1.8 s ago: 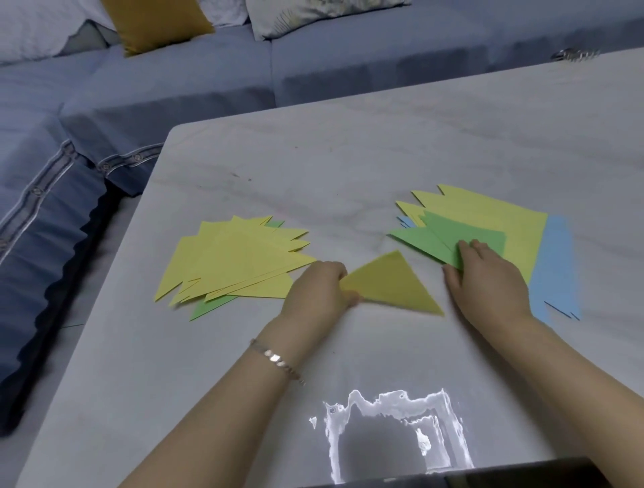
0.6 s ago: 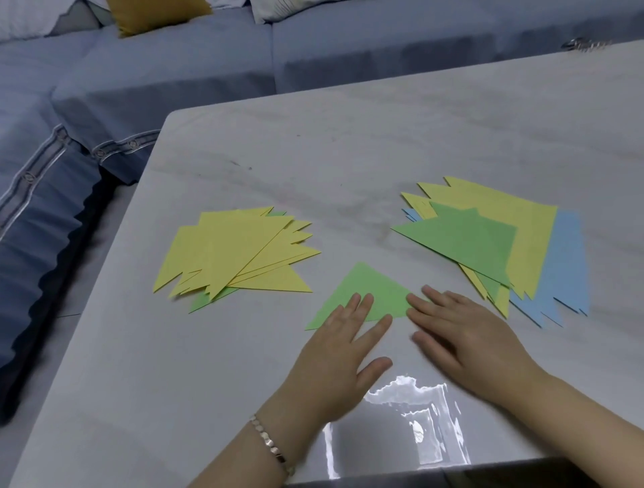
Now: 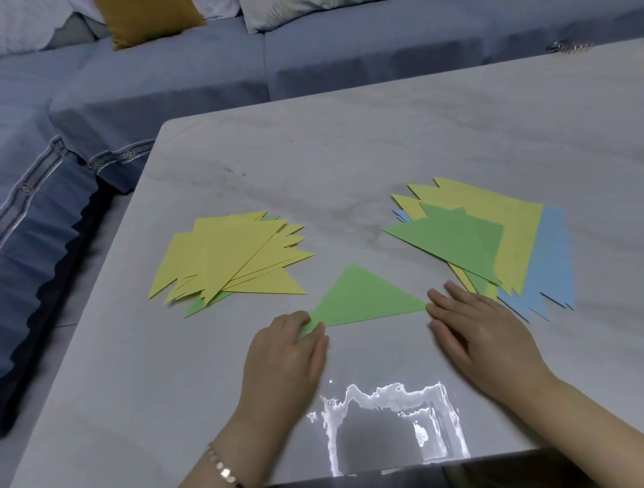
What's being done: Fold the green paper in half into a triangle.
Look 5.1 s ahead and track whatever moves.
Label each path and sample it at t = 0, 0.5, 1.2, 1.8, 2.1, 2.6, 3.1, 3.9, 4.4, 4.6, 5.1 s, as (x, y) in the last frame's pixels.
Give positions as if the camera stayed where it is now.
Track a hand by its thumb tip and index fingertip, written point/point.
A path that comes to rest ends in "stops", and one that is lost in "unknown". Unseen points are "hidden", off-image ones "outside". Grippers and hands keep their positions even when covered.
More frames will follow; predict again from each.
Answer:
green paper triangle: (360, 299) (362, 297) (260, 243) (252, 247) (252, 247) (252, 247) (252, 247) hidden hidden hidden hidden
green paper triangle: (448, 239) (448, 239) (401, 251) (355, 297) (356, 300) (360, 302) (361, 300) (247, 248) stops
green paper triangle: (489, 236) (489, 236) (489, 236) (489, 236) (489, 236) (489, 236) (489, 236) (358, 286) (361, 287) (367, 289) (369, 288)
left hand: (318, 334)/(316, 337) (343, 310)/(311, 291) (238, 255)/(208, 226) (363, 337)/(365, 325) (359, 331)/(361, 329) (306, 311)/(295, 332) (341, 310)/(323, 292) (327, 321)/(340, 306) (363, 332)/(364, 314) (365, 332)/(364, 312) (389, 330)/(385, 317)
right hand: (434, 311)/(429, 309) (431, 305)/(433, 313) (413, 268)/(415, 265) (397, 326)/(388, 319) (436, 326)/(429, 314) (435, 323)/(429, 317) (434, 314)/(439, 321) (383, 307)/(369, 300) (414, 316)/(394, 306) (458, 313)/(434, 301) (458, 312)/(439, 302)

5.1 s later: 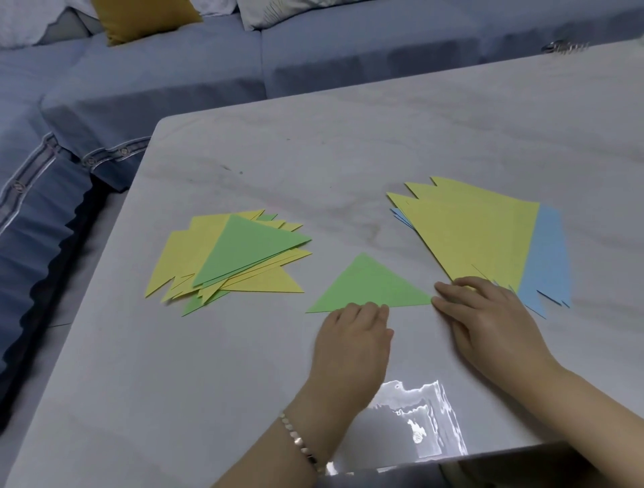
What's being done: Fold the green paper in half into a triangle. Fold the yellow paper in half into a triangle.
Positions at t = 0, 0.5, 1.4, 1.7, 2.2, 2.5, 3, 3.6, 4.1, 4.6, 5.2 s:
green paper triangle: (367, 287) (368, 288) (256, 232) (244, 239) (244, 239) (244, 239) (244, 239) hidden hidden hidden hidden
small yellow paper triangle: hidden hidden (414, 244) (362, 269) (364, 278) (369, 280) (372, 278) (259, 216) (250, 238) stops
small yellow paper triangle: hidden hidden hidden (471, 233) (471, 233) (471, 233) (471, 233) (436, 227) (356, 274) (362, 286) (363, 288)
left hand: (387, 328)/(383, 315) (315, 296)/(306, 308) (241, 247)/(210, 216) (355, 316)/(355, 301) (338, 309)/(335, 306) (315, 297)/(309, 311) (346, 284)/(315, 262) (246, 221)/(225, 209) (357, 317)/(354, 313) (370, 316)/(365, 321) (340, 320)/(336, 316)
right hand: (456, 310)/(437, 301) (450, 306)/(436, 304) (441, 287)/(436, 283) (380, 307)/(362, 302) (420, 304)/(408, 300) (439, 309)/(425, 306) (441, 317)/(431, 313) (443, 249)/(448, 238) (376, 315)/(355, 303) (421, 311)/(410, 310) (436, 315)/(427, 308)

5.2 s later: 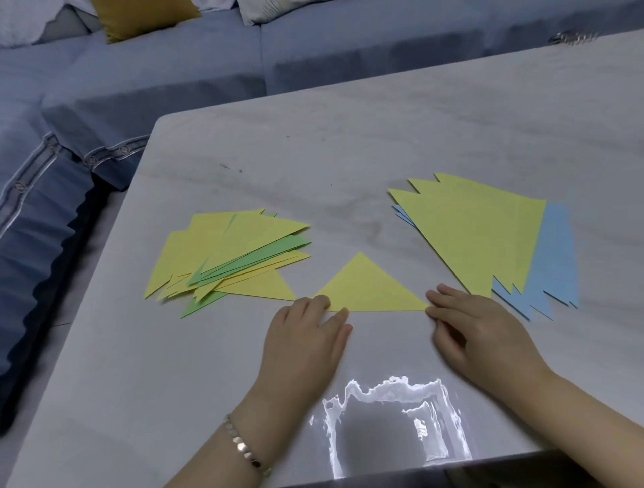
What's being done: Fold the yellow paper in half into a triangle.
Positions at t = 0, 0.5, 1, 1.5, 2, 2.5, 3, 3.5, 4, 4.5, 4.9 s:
small yellow paper triangle: (364, 289) (364, 290) (331, 242) (225, 246) (225, 246) (225, 246) (225, 246) (225, 246) hidden hidden hidden
large yellow paper triangle: (459, 235) (459, 235) (452, 221) (369, 264) (362, 284) (365, 286) (365, 287) (364, 294) (326, 256) (267, 243) (257, 252)
large yellow paper triangle: hidden hidden hidden (472, 229) (472, 229) (472, 229) (472, 229) (472, 229) (458, 208) (407, 228) (348, 280)
left hand: (341, 322)/(337, 317) (329, 295)/(307, 298) (305, 260)/(291, 263) (311, 277)/(305, 246) (360, 335)/(361, 320) (384, 339)/(374, 328) (363, 336)/(358, 320) (327, 309)/(295, 303) (276, 260)/(257, 277) (293, 270)/(285, 245) (340, 332)/(344, 316)
right hand: (439, 316)/(429, 309) (442, 314)/(433, 311) (438, 266)/(461, 225) (408, 291)/(392, 280) (392, 333)/(373, 317) (476, 316)/(459, 303) (428, 313)/(419, 304) (438, 318)/(431, 311) (438, 252)/(446, 217) (431, 268)/(415, 242) (374, 325)/(350, 315)

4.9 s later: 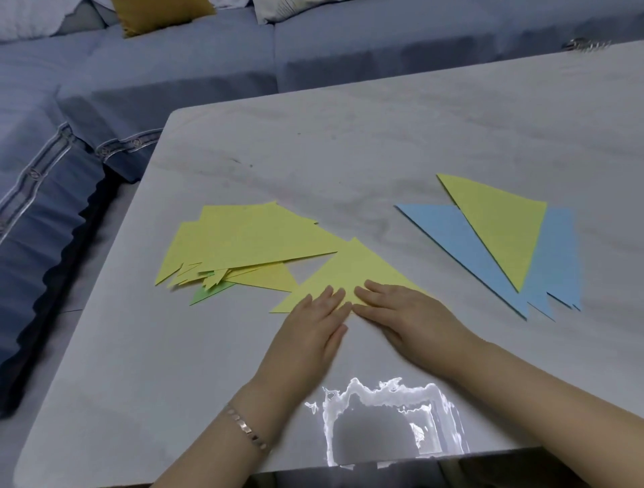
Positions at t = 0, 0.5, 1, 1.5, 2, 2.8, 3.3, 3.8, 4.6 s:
large yellow paper triangle: (354, 274) (359, 282) (357, 281) (355, 283) (357, 253) (276, 242) stops
large yellow paper triangle: (501, 222) (501, 222) (501, 222) (501, 222) (501, 222) (352, 272) (353, 285) (354, 290) (334, 263)
blue paper triangle: hidden hidden hidden hidden hidden (480, 240) (480, 240) (480, 240) (458, 233)
left hand: (344, 325)/(348, 310) (363, 326)/(358, 321) (352, 327)/(350, 312) (293, 287)/(278, 294) (301, 249)/(290, 263) (339, 315)/(347, 292) (351, 330)/(357, 319) (276, 327)/(275, 323) (290, 272)/(274, 283)
right hand: (377, 318)/(355, 308) (450, 310)/(431, 309) (410, 314)/(395, 308) (414, 314)/(395, 308) (430, 286)/(413, 272) (370, 320)/(351, 310) (424, 310)/(404, 311) (455, 312)/(437, 308) (436, 259)/(449, 231)

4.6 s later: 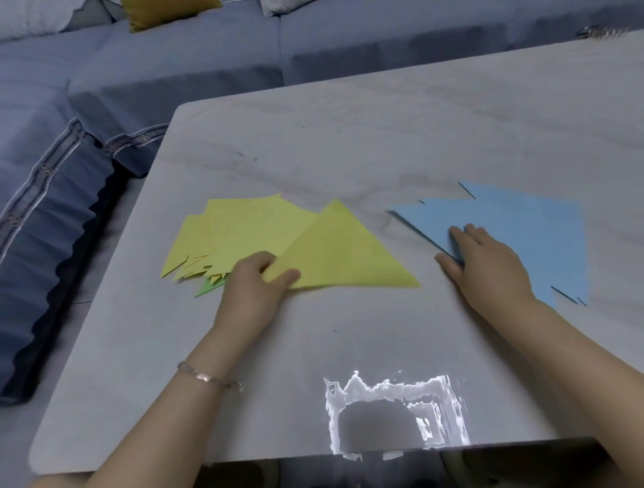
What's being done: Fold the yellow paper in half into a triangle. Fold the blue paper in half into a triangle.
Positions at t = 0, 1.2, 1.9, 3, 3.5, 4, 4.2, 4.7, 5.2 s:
large yellow paper triangle: (336, 256) (315, 218) stops
blue paper triangle: (463, 226) (363, 284) (365, 286) (371, 288) (284, 238) (272, 242) stops
blue paper triangle: hidden (499, 236) (499, 236) (476, 224) (421, 252) (369, 277) (369, 282) (372, 285) (373, 286)
left hand: (293, 265)/(278, 276) (348, 317)/(353, 309) (402, 336)/(401, 318) (313, 281)/(299, 290) (267, 257)/(252, 228) (357, 325)/(361, 316) (359, 328)/(360, 318) (378, 326)/(372, 314) (351, 330)/(351, 315)
right hand: (440, 252)/(454, 225) (408, 321)/(400, 315) (464, 315)/(458, 314) (455, 251)/(475, 225) (412, 265)/(410, 276) (374, 317)/(367, 311) (392, 315)/(385, 314) (477, 310)/(468, 305) (476, 306)/(470, 308)

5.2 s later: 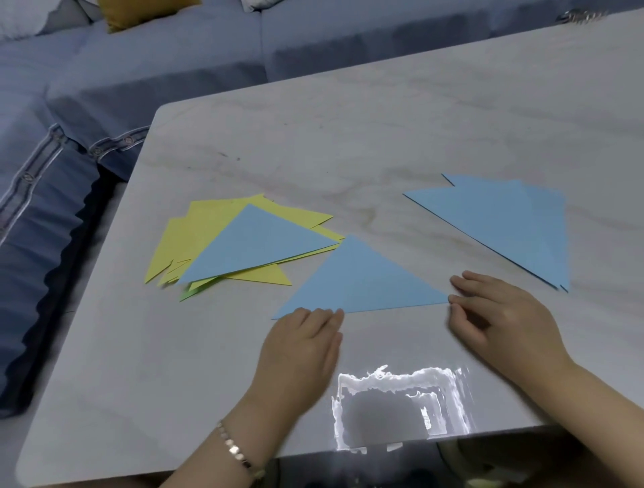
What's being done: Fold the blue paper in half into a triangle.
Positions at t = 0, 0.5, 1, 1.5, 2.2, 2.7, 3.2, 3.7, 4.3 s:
blue paper triangle: (356, 283) (356, 284) (348, 265) (307, 230) (215, 229) stops
blue paper triangle: (495, 220) (495, 220) (484, 211) (453, 220) (371, 271) (360, 279) (362, 280) (364, 286) (365, 287)
left hand: (335, 328)/(336, 312) (299, 291)/(274, 288) (298, 264)/(286, 280) (269, 246)/(275, 245) (316, 286)/(314, 262) (350, 323)/(353, 277) (397, 336)/(391, 317) (315, 329)/(322, 320) (332, 300)/(303, 281)
right hand: (459, 298)/(454, 300) (456, 296)/(453, 303) (453, 246)/(471, 208) (449, 237)/(470, 224) (372, 290)/(378, 279) (384, 319)/(376, 314) (461, 308)/(453, 305) (464, 305)/(458, 306) (465, 295)/(464, 310)

